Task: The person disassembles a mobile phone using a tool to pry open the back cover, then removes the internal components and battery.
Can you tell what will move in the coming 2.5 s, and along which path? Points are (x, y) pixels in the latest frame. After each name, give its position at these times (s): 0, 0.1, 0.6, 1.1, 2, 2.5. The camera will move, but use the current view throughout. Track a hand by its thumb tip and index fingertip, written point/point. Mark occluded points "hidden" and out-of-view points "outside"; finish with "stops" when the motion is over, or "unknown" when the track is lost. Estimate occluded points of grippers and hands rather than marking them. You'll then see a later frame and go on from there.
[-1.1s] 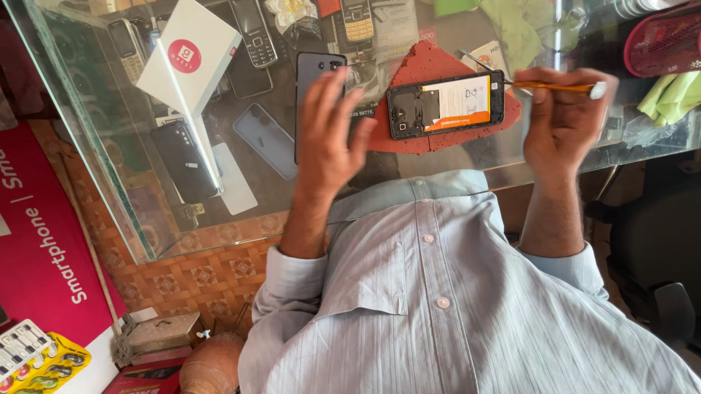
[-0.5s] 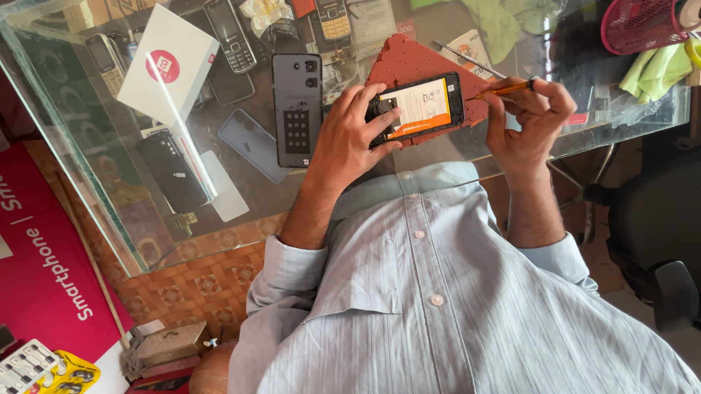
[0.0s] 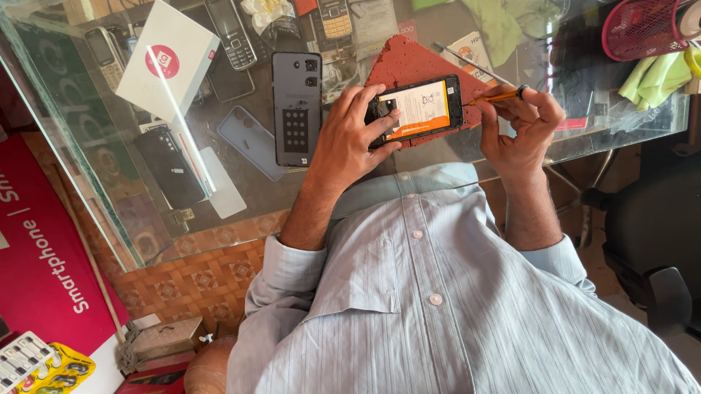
orange-handled screwdriver: (498, 96) (499, 97) (498, 99) (496, 101) (482, 101) (478, 101)
right hand: (484, 105)/(525, 93) (483, 105)/(526, 93) (484, 106)/(525, 97) (481, 107)/(517, 100) (472, 102)/(499, 90) (474, 104)/(494, 92)

